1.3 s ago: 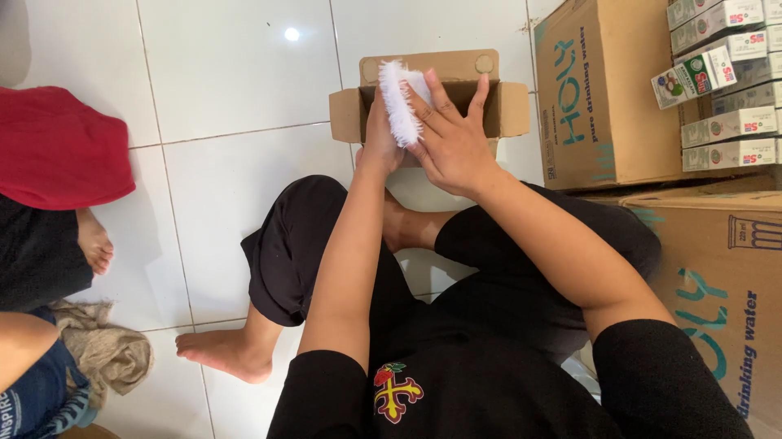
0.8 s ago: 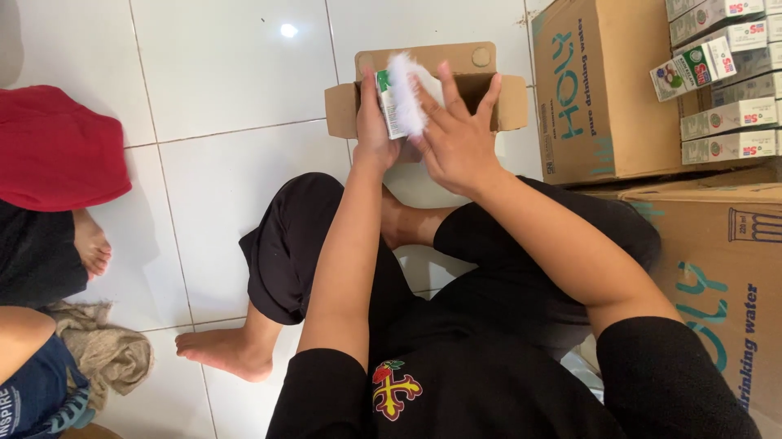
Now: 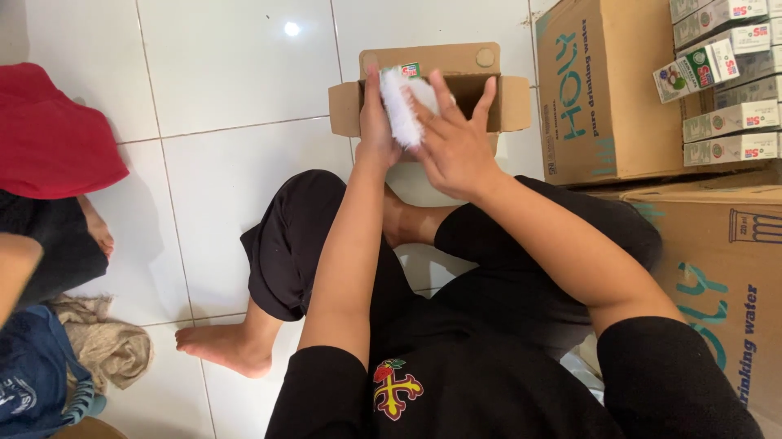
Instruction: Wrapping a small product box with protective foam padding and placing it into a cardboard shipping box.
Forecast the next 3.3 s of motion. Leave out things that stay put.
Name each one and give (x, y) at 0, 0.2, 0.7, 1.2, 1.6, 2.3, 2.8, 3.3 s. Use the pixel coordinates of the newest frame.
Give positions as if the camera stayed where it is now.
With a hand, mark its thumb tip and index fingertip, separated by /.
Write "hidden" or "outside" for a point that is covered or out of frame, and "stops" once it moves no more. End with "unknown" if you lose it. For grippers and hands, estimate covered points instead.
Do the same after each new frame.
fluffy white cloth: (406, 107) (398, 124) (467, 98) (463, 94) (437, 98) (431, 88) (411, 106) (407, 109)
left hand: (371, 64)/(419, 69) (366, 65)/(415, 68) (366, 66)/(421, 67) (373, 65)/(422, 71) (375, 64)/(416, 73) (382, 64)/(418, 70) (377, 59)/(403, 65) (375, 60)/(404, 67)
right hand: (411, 142)/(399, 106) (409, 154)/(394, 126) (498, 53)/(510, 91) (481, 58)/(479, 60) (443, 103)/(433, 96) (440, 105)/(437, 116) (432, 132)/(424, 139) (431, 131)/(424, 143)

